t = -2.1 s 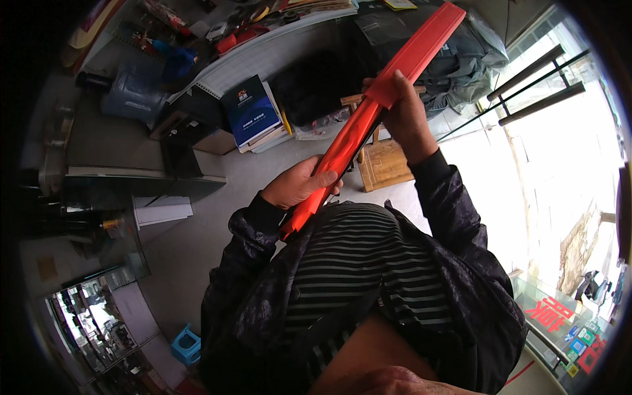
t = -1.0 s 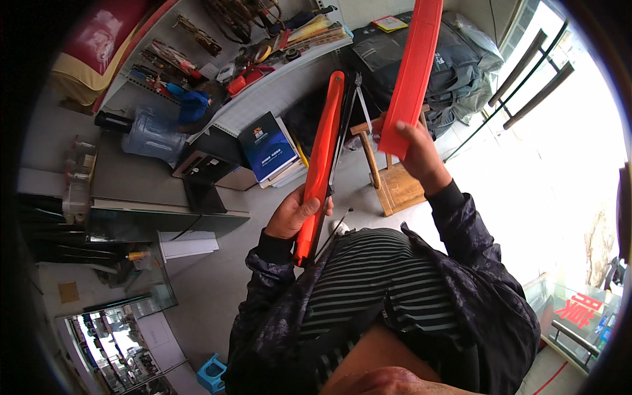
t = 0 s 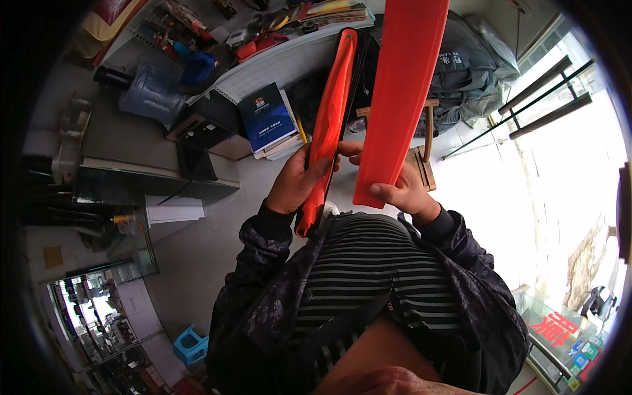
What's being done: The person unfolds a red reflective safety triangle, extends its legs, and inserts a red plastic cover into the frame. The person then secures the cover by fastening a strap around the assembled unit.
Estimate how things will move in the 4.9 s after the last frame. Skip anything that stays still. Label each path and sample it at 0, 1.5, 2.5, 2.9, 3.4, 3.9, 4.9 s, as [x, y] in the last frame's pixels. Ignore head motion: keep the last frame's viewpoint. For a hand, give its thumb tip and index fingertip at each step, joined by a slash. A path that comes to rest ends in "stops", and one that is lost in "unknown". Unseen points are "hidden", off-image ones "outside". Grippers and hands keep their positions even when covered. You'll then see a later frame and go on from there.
folded red and black safety triangle: [329, 128] [322, 129] [300, 128] [303, 128] [307, 130] [303, 131] [314, 126]
long red plastic case: [403, 94] [425, 99] [475, 83] [421, 91] [398, 97] [377, 92] [404, 99]
left hand: [329, 157]/[333, 146] [320, 164]/[329, 152] [285, 154]/[311, 150] [287, 152]/[314, 148] [286, 151]/[323, 144] [287, 146]/[323, 136] [297, 144]/[333, 135]
right hand: [374, 189]/[352, 151] [388, 173]/[367, 135] [429, 115]/[422, 87] [383, 158]/[361, 125] [365, 180]/[338, 136] [350, 192]/[335, 153] [370, 184]/[334, 128]

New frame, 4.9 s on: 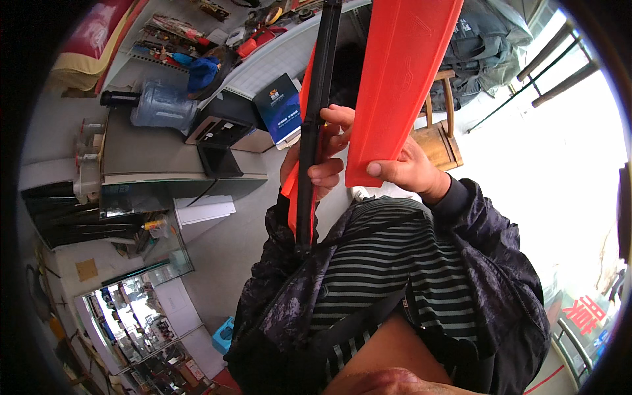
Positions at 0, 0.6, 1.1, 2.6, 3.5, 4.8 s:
folded red and black safety triangle: [312, 117] [294, 108] [305, 94] [298, 109] [249, 125] [251, 136]
long red plastic case: [400, 74] [458, 48] [392, 43] [390, 41] [408, 49] [345, 80]
left hand: [301, 136]/[336, 122] [283, 123]/[309, 106] [315, 119]/[324, 105] [316, 138]/[318, 119] [269, 156]/[273, 119] [262, 152]/[279, 111]
right hand: [373, 171]/[334, 115] [435, 121]/[404, 106] [379, 154]/[344, 105] [385, 142]/[350, 108] [392, 162]/[384, 136] [354, 215]/[320, 169]

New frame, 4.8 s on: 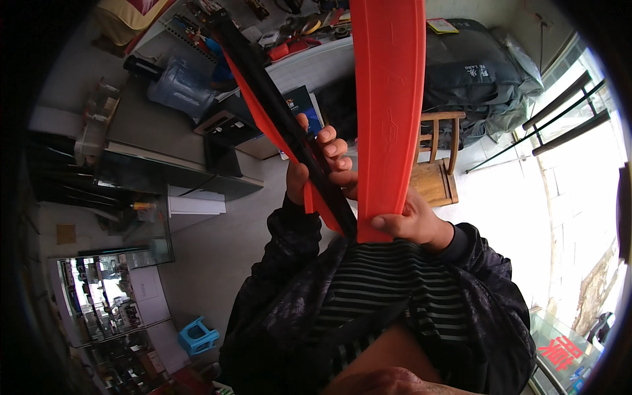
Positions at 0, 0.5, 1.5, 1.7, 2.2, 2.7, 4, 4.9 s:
folded red and black safety triangle: [289, 133] [281, 138] [279, 128] [281, 120] [333, 110] [382, 122] [384, 151] [352, 193]
long red plastic case: [389, 104] [382, 116] [399, 104] [416, 82] [482, 47] [528, 43] [475, 46] [414, 86]
left hand: [294, 152]/[319, 117] [289, 178]/[292, 122] [297, 179]/[303, 125] [302, 175]/[309, 123] [348, 164]/[348, 137] [367, 179]/[365, 144] [375, 195]/[377, 158] [374, 182]/[377, 163]
right hand: [375, 225]/[347, 179] [373, 238]/[341, 190] [379, 230]/[349, 187] [389, 198]/[364, 165] [487, 79]/[451, 69] [523, 65]/[487, 40] [452, 92]/[432, 69] [387, 134]/[378, 126]

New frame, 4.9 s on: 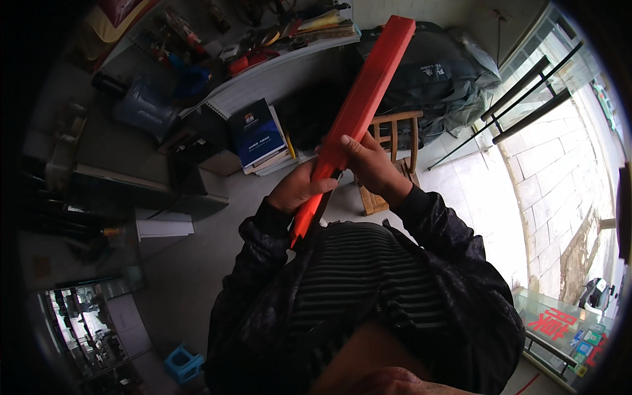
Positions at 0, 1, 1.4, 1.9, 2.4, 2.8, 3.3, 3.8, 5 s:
folded red and black safety triangle: [316, 196] [314, 201] [314, 201] [320, 189] [329, 176] [324, 185] [330, 174] [324, 173] [325, 181]
long red plastic case: [369, 87] [363, 93] [358, 95] [371, 90] [381, 92] [384, 91] [389, 92] [394, 94] [391, 97]
left hand: [336, 183]/[338, 165] [325, 177]/[337, 173] [319, 164]/[336, 162] [283, 156]/[335, 167] [334, 191]/[325, 155] [321, 173]/[322, 153] [330, 176]/[324, 151] [328, 178]/[314, 162] [333, 193]/[325, 172]
right hand: [345, 135]/[336, 129] [345, 136]/[335, 133] [338, 142]/[331, 137] [355, 138]/[343, 126] [359, 134]/[348, 125] [368, 136]/[351, 120] [363, 139]/[351, 125] [368, 140]/[350, 120] [369, 146]/[352, 125]

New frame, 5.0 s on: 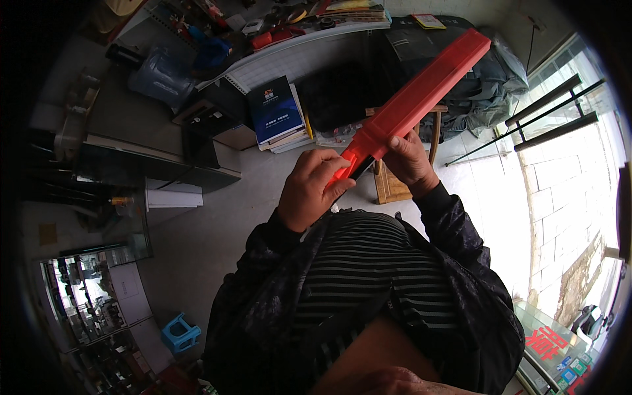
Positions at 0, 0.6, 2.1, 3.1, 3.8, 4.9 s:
folded red and black safety triangle: [345, 170] [349, 171] [346, 184] [342, 192] [343, 190] [345, 183]
left hand: [352, 183]/[345, 160] [344, 178]/[353, 157] [353, 175]/[358, 163] [355, 181]/[354, 165] [352, 183]/[352, 169] [356, 174]/[342, 163]
right hand: [395, 139]/[378, 114] [404, 134]/[385, 110] [400, 147]/[377, 115] [394, 157]/[369, 124] stops

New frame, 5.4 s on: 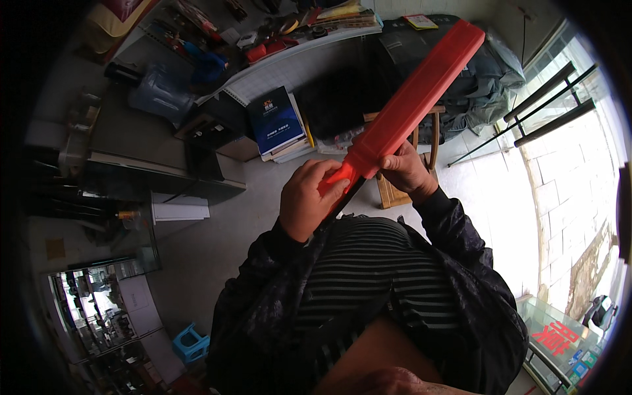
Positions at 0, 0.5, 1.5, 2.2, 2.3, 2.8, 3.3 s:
folded red and black safety triangle: [343, 185] [338, 186] [338, 195] [340, 193] [340, 191] [346, 191] [362, 173]
long red plastic case: [417, 97] [416, 97] [411, 98] [412, 102] [418, 102] [421, 104] [449, 124]
left hand: [346, 183]/[336, 168] [339, 181]/[329, 167] [342, 187]/[342, 178] [337, 171]/[343, 164] [335, 170]/[345, 164] [354, 167]/[356, 158] [384, 181]/[367, 145]
right hand: [386, 161]/[368, 130] [382, 163]/[364, 134] [387, 164]/[364, 130] [386, 165]/[366, 134] [389, 162]/[369, 132] [396, 165]/[375, 132] [411, 171]/[394, 142]

